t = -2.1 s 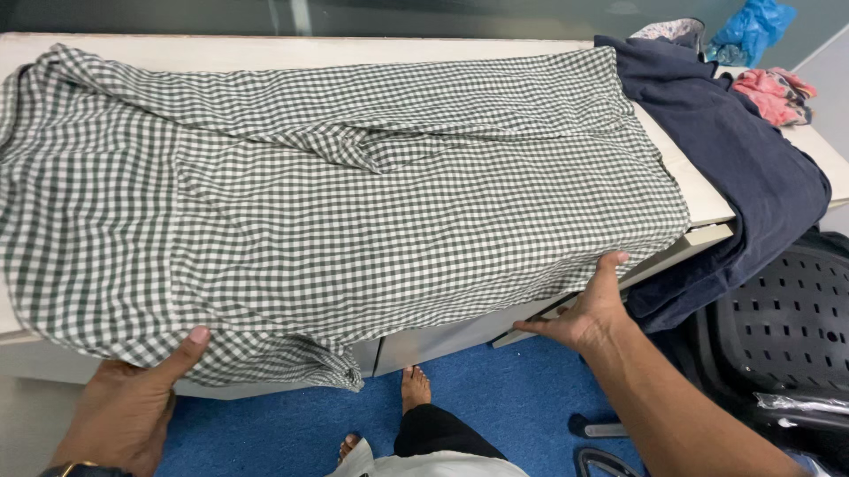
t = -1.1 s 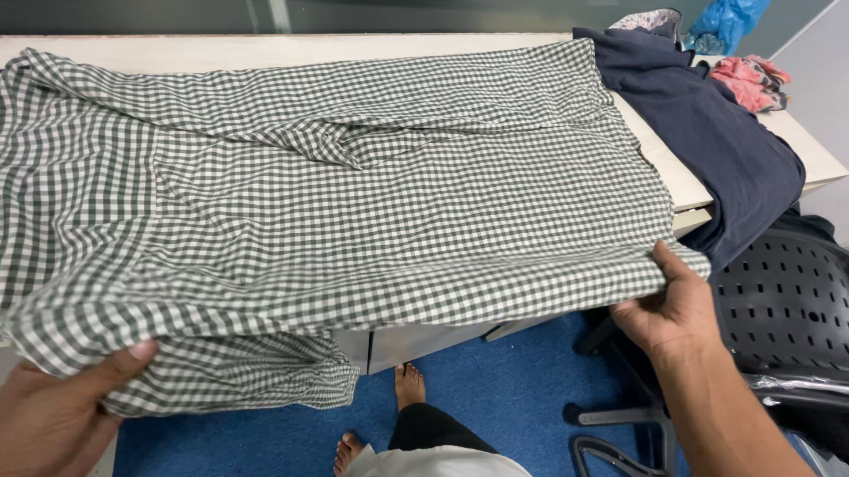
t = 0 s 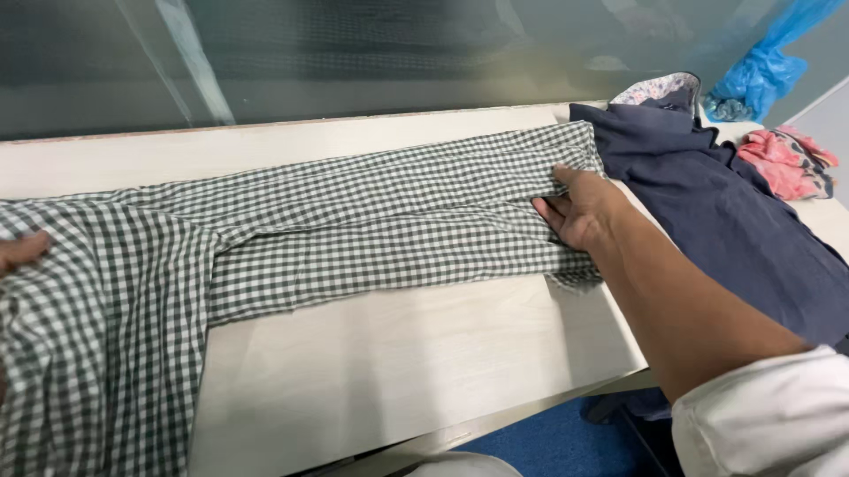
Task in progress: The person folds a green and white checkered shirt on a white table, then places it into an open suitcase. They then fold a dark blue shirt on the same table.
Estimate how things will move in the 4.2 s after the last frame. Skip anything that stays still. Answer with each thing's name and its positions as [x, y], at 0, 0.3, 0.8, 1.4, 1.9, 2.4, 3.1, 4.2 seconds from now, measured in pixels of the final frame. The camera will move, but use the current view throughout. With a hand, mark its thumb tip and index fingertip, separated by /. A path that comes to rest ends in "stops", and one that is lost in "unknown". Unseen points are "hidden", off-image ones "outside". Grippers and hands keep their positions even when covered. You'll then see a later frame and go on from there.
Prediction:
green and white checkered shirt: [272, 238] [271, 237] [295, 249] [269, 254] [260, 250] [287, 245] [315, 254] [325, 241]
left hand: [74, 277]/[61, 313] [97, 296]/[85, 331] [145, 333]/[146, 373] [202, 260]/[191, 277] [186, 248]/[191, 253] [146, 232]/[158, 223] [165, 208]/[170, 210] [223, 222]/[133, 216]
right hand: [566, 158]/[555, 165] [550, 169]/[546, 176] [454, 191]/[502, 161] [203, 437]/[313, 280] [257, 356]/[305, 267] [378, 311]/[371, 280] [613, 281]/[587, 229] [593, 203]/[623, 196]

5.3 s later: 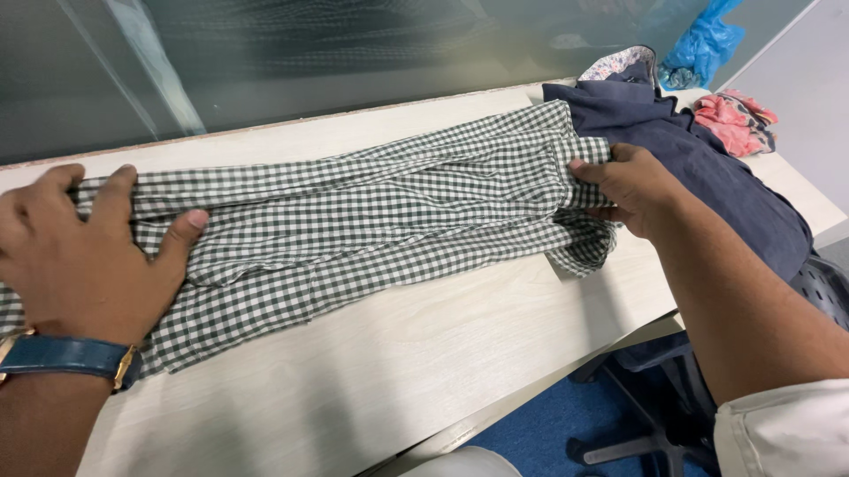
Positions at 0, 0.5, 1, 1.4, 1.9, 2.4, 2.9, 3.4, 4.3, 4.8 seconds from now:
green and white checkered shirt: [299, 238] [303, 238] [305, 245] [300, 243] [293, 240] [294, 242] [290, 245] [294, 242] [290, 244] [215, 249]
left hand: [185, 229]/[119, 200] [188, 249]/[127, 223] [290, 245]/[222, 207] [302, 257]/[239, 210] [307, 266]/[252, 212] [300, 267]/[245, 216] [311, 280]/[265, 225] [316, 280]/[265, 229] [317, 280]/[267, 227] [124, 203]/[185, 220]
right hand: [572, 163]/[583, 158] [586, 164]/[602, 157] [467, 212]/[501, 171] [463, 224]/[495, 183] [465, 213]/[497, 170] [482, 198]/[515, 177] [527, 206]/[595, 230] [571, 154]/[560, 166] [508, 163]/[525, 165] [380, 239]/[310, 186]

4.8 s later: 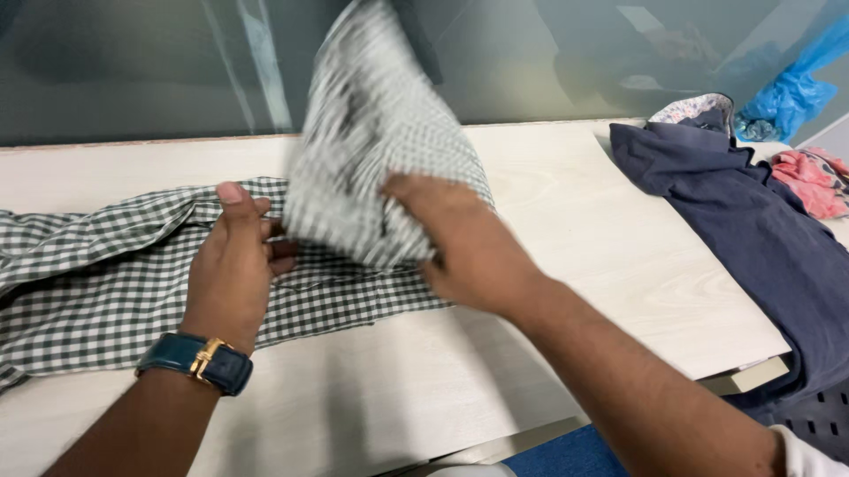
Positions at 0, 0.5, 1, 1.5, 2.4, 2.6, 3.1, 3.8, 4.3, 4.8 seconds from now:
green and white checkered shirt: [299, 238] [286, 245] [285, 243] [276, 249] [278, 247] [282, 247] [283, 249] [283, 252] [288, 257] [294, 254]
left hand: [236, 187]/[272, 209] [317, 240]/[291, 255] [345, 258]/[302, 247] [362, 279]/[345, 286] [335, 286]/[322, 267] [344, 307]/[319, 295] [311, 267]/[315, 230] [318, 300]/[290, 301] [310, 293]/[300, 311] [324, 287]/[299, 286]
right hand: [443, 253]/[390, 195] [409, 311]/[372, 238] [407, 307]/[418, 235] [419, 246]/[398, 237] [365, 244]/[386, 261] [369, 237]/[385, 255] [392, 229]/[408, 251] [363, 321]/[360, 246] [456, 265]/[496, 226] [504, 237]/[554, 259]

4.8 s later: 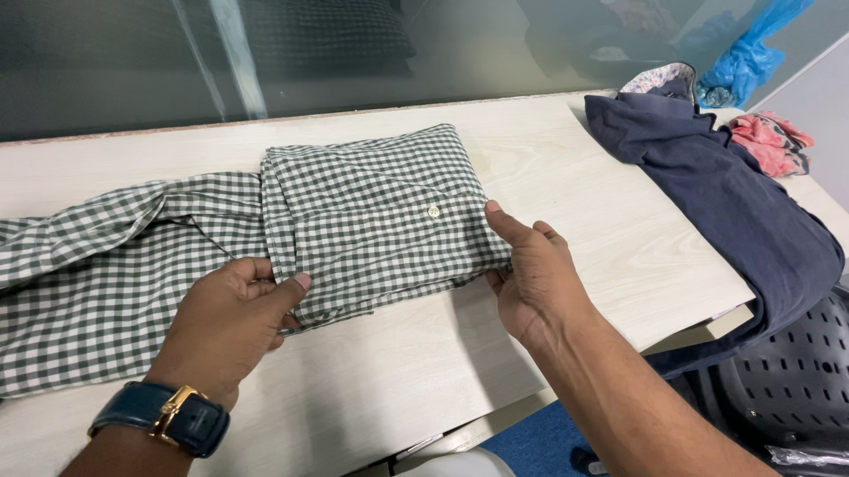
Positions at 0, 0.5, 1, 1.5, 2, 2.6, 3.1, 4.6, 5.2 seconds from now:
green and white checkered shirt: [272, 245] [252, 249] [225, 264] [222, 262] [220, 262] [67, 250] [14, 259] [116, 166] [345, 325]
left hand: [307, 276]/[278, 278] [301, 274]/[275, 281] [216, 323]/[182, 279] [135, 303]/[93, 263] [151, 311]/[107, 272] outside/[62, 419] outside outside [258, 273]/[253, 290]
right hand: [489, 214]/[535, 234] [497, 199]/[478, 214] [467, 196]/[468, 216] [443, 224]/[449, 232] [438, 196]/[439, 210] [37, 412]/outside [28, 319]/outside [176, 172]/[175, 136] [397, 284]/[413, 287]

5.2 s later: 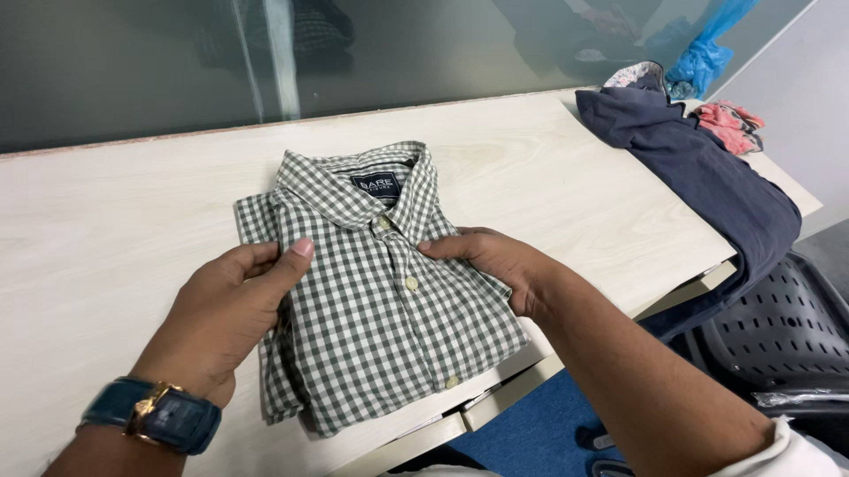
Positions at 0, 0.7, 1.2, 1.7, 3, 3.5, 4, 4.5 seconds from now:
green and white checkered shirt: [378, 291] [380, 285] [379, 292] [370, 265] [387, 330] [384, 330] [387, 340] [405, 400]
left hand: [305, 238]/[288, 265] [322, 226]/[303, 227] [299, 195]/[292, 222] [269, 173]/[249, 162] [317, 239]/[288, 258] [290, 259]/[282, 304] [315, 274]/[299, 312] [324, 371]/[286, 396]
right hand: [426, 248]/[432, 260] [410, 205]/[439, 189] [411, 190]/[439, 187] [413, 154]/[407, 144] [412, 250]/[434, 261] [424, 249]/[428, 271] [419, 271]/[432, 271] [432, 342]/[411, 341]

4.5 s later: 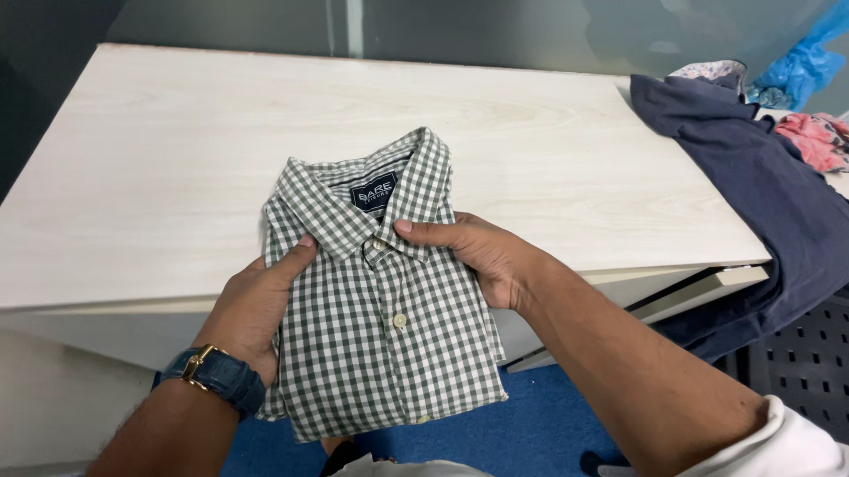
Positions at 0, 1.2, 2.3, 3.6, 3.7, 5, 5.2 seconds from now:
green and white checkered shirt: [378, 291] outside outside outside outside outside outside
left hand: [312, 239]/[287, 273] outside unknown
right hand: [400, 226]/[398, 250] outside outside outside outside outside outside

